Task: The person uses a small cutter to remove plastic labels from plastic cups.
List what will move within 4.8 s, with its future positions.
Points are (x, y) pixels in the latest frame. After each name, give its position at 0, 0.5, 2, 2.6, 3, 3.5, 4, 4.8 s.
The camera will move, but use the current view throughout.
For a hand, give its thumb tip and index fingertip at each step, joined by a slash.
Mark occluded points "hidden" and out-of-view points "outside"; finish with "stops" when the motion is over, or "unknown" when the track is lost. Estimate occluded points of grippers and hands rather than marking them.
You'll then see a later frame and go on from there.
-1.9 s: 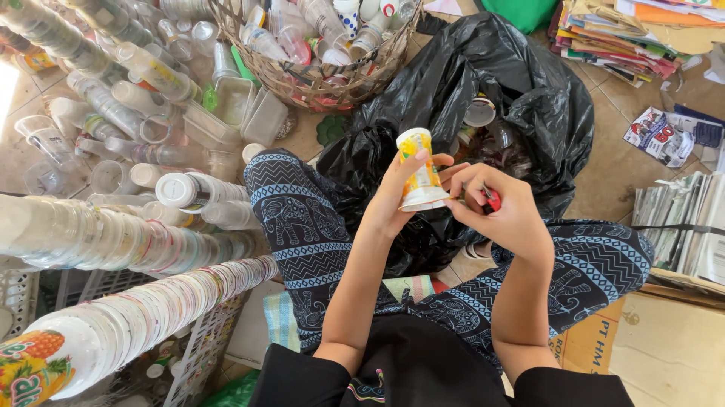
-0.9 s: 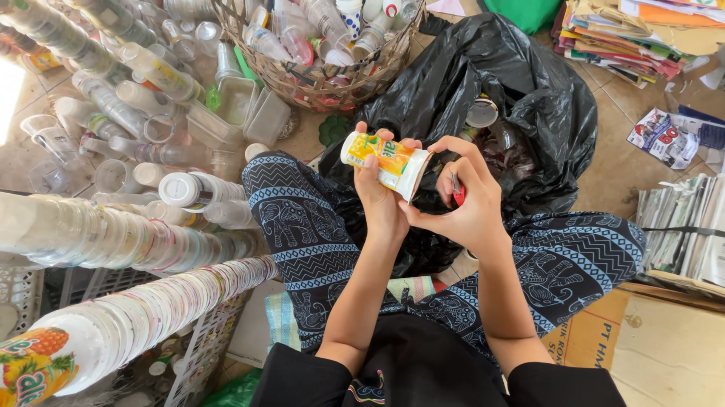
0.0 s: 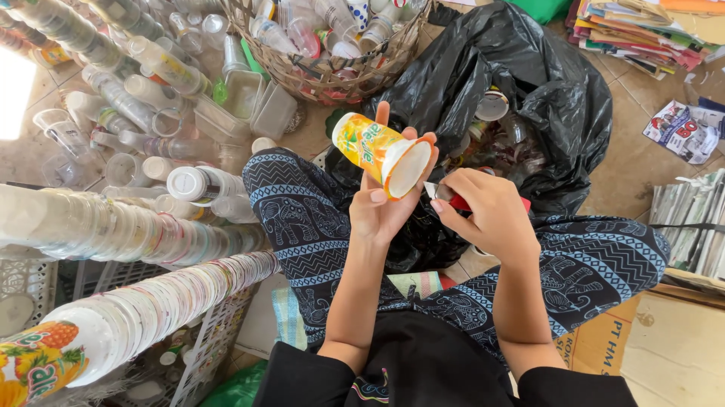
yellow and white plastic cup: (382, 153) (388, 168) (382, 171) (390, 171) (375, 165) (380, 161) (383, 163) (413, 163)
red utility cutter: (470, 201) (473, 202) (474, 186) (479, 185) (466, 177) (444, 184) (483, 167) (484, 207)
left hand: (385, 200)/(382, 105) (385, 183)/(388, 123) (366, 159)/(383, 150) (375, 154)/(396, 148) (357, 152)/(375, 141) (362, 146)/(383, 136) (357, 137)/(392, 135) (385, 139)/(423, 135)
right hand: (435, 199)/(446, 195) (429, 193)/(438, 185) (432, 179)/(436, 166) (438, 176)/(439, 164) (423, 178)/(432, 160) (421, 161)/(419, 164) (442, 153)/(451, 148) (444, 181)/(442, 172)

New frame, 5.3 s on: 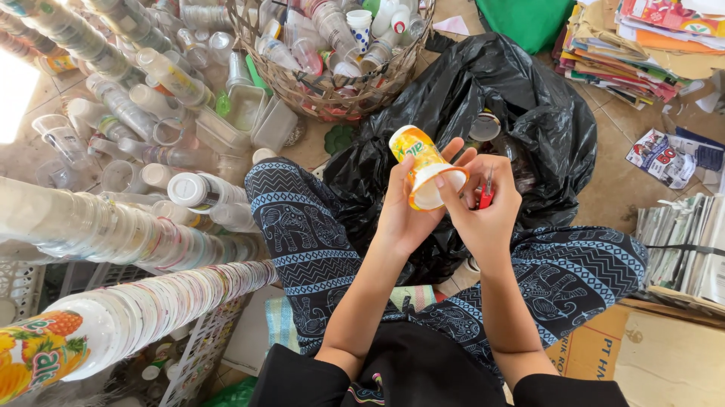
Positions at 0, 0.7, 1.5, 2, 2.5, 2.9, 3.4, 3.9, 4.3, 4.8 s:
yellow and white plastic cup: (426, 168) (402, 179) (398, 169) (426, 175) (432, 207) (413, 214) (394, 208) (416, 199) (428, 205) (435, 206)
red utility cutter: (486, 194) (480, 193) (471, 202) (475, 202) (489, 208) (484, 213) (489, 216) (496, 218) (509, 216) (511, 215)
left hand: (413, 157)/(448, 147) (420, 183)/(399, 144) (371, 155)/(403, 142) (405, 159)/(406, 146) (446, 224)/(446, 174) (433, 185)/(419, 170) (432, 192)/(358, 154) (431, 189)/(405, 160) (440, 196)/(431, 170) (445, 205)/(444, 171)
right hand: (439, 174)/(468, 168) (435, 180)/(460, 164) (439, 191)/(451, 183) (454, 179)/(449, 173) (450, 194)/(456, 181) (487, 211)/(474, 209) (470, 217)/(465, 206) (469, 214)/(452, 201) (474, 224)/(471, 200) (473, 222)/(475, 203)

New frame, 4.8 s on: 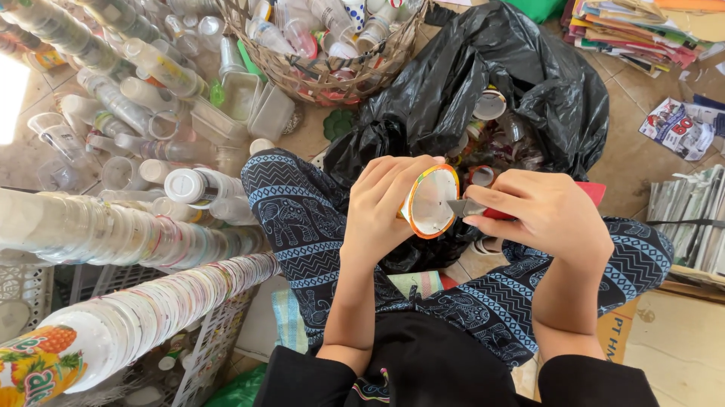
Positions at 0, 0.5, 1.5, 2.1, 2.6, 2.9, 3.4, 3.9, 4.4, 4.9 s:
yellow and white plastic cup: (429, 201) (429, 203) (430, 199) (425, 180) (424, 175) (418, 176) (408, 199) (370, 174) (385, 177) (406, 202)
red utility cutter: (510, 206) (509, 206) (515, 197) (495, 189) (485, 186) (475, 191) (470, 188) (447, 148) (470, 151) (487, 218)
left hand: (440, 199)/(436, 166) (439, 206)/(439, 167) (442, 204)/(441, 165) (440, 178)/(429, 144) (434, 176)/(427, 141) (430, 180)/(422, 144) (418, 222)/(418, 172) (392, 184)/(368, 140) (403, 220)/(375, 141) (438, 234)/(406, 164)
right hand: (471, 214)/(472, 195) (468, 215)/(470, 196) (475, 201)/(478, 184) (456, 180)/(476, 185) (448, 173)/(473, 184) (442, 172)/(463, 184) (439, 167)/(465, 183) (432, 168)/(439, 141) (459, 157)/(457, 154) (461, 225)/(467, 216)

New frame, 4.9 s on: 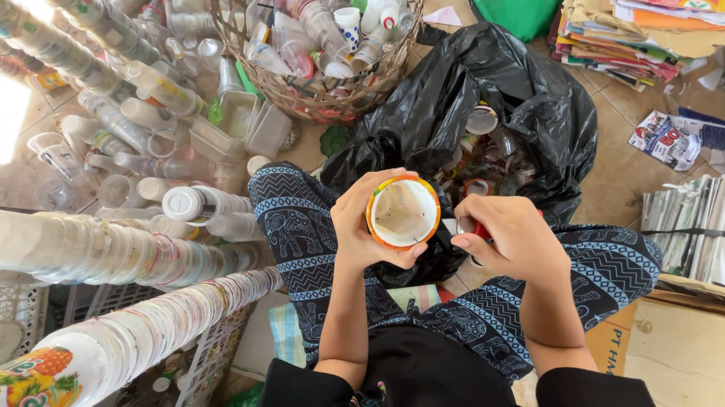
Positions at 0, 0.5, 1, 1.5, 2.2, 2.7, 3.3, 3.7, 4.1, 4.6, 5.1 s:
yellow and white plastic cup: (402, 213) (396, 216) (396, 214) (398, 214) (405, 212) (394, 195) (402, 197) stops
red utility cutter: (481, 227) (481, 225) (480, 210) (481, 204) (473, 208) (461, 189) (467, 203) (474, 211) (476, 210) (480, 210) (481, 194)
left hand: (433, 243)/(401, 176) (425, 246)/(394, 181) (421, 243)/(397, 177) (422, 235)/(397, 179) (432, 235)/(408, 178) (422, 221)/(390, 165) (431, 224)/(405, 170) (432, 225)/(409, 169) (435, 224)/(410, 165) (436, 229)/(410, 168) (439, 224)/(387, 161)
right hand: (456, 234)/(462, 226) (440, 230)/(463, 229) (438, 210)/(457, 211) (447, 206)/(464, 207) (458, 209)/(455, 205) (462, 192)/(449, 187) (452, 191)/(451, 200) (456, 196)/(464, 212) (457, 198)/(462, 211) (459, 201)/(465, 211) (473, 184)/(466, 188)

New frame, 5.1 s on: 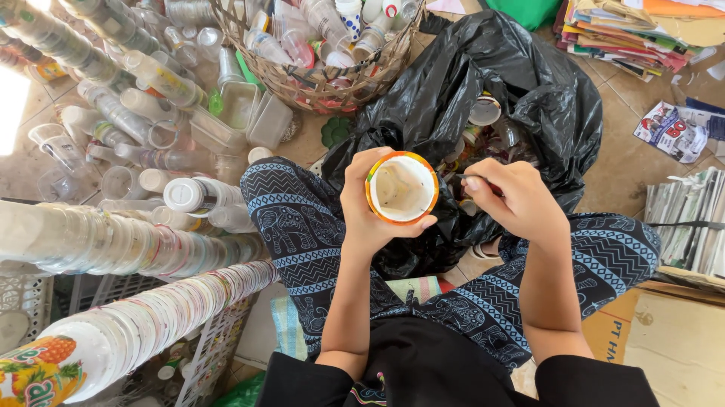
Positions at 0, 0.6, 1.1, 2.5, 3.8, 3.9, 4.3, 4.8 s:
yellow and white plastic cup: (401, 188) (430, 212) (434, 224) (432, 233) (425, 232) (426, 232) (428, 232) (418, 214)
red utility cutter: (480, 187) (499, 201) (496, 211) (517, 215) (510, 215) (511, 214) (513, 213) (501, 195)
left hand: (437, 217)/(385, 154) (455, 251)/(415, 163) (441, 281)/(438, 185) (450, 273)/(440, 195) (428, 265)/(432, 199) (429, 265)/(435, 200) (429, 264)/(436, 199) (428, 245)/(422, 181)
right hand: (473, 177)/(466, 181) (484, 191)/(471, 189) (483, 216)/(476, 193) (480, 234)/(485, 215) (469, 237)/(477, 217) (471, 235)/(480, 217) (474, 235)/(483, 216) (462, 206)/(473, 131)

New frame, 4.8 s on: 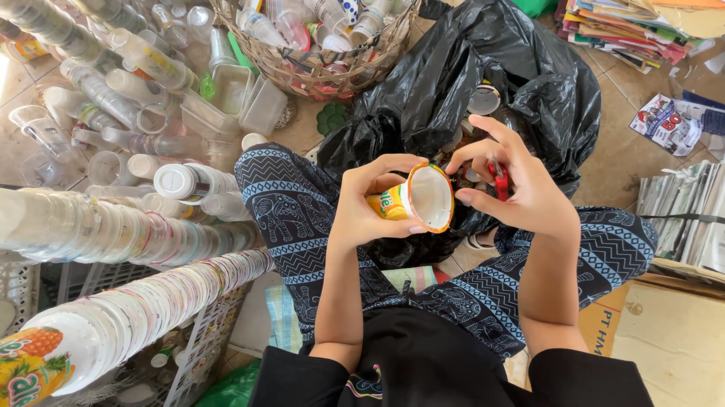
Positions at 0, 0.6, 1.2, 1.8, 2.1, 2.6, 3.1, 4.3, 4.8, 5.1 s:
yellow and white plastic cup: (415, 200) (421, 210) (401, 174) (405, 179) (409, 179) (408, 166) (427, 177) (404, 163) (399, 163) (394, 162)
red utility cutter: (500, 182) (495, 171) (486, 136) (489, 183) (490, 181) (494, 174) (478, 188) (487, 197) (477, 179) (469, 174)
left hand: (425, 232)/(420, 167) (432, 240)/(432, 175) (422, 215)/(386, 133) (428, 181)/(395, 150) (426, 177)/(401, 150) (429, 194)/(398, 138) (448, 206)/(433, 145) (368, 149)/(409, 125) (369, 145)/(411, 123) (364, 148)/(402, 121)
right hand: (459, 193)/(473, 115) (458, 160)/(472, 115) (443, 127)/(459, 100) (452, 178)/(449, 160) (453, 171)/(451, 167) (461, 158)/(457, 159) (415, 208)/(438, 135) (457, 211)/(466, 188) (473, 187)/(469, 174) (495, 161)/(467, 152)

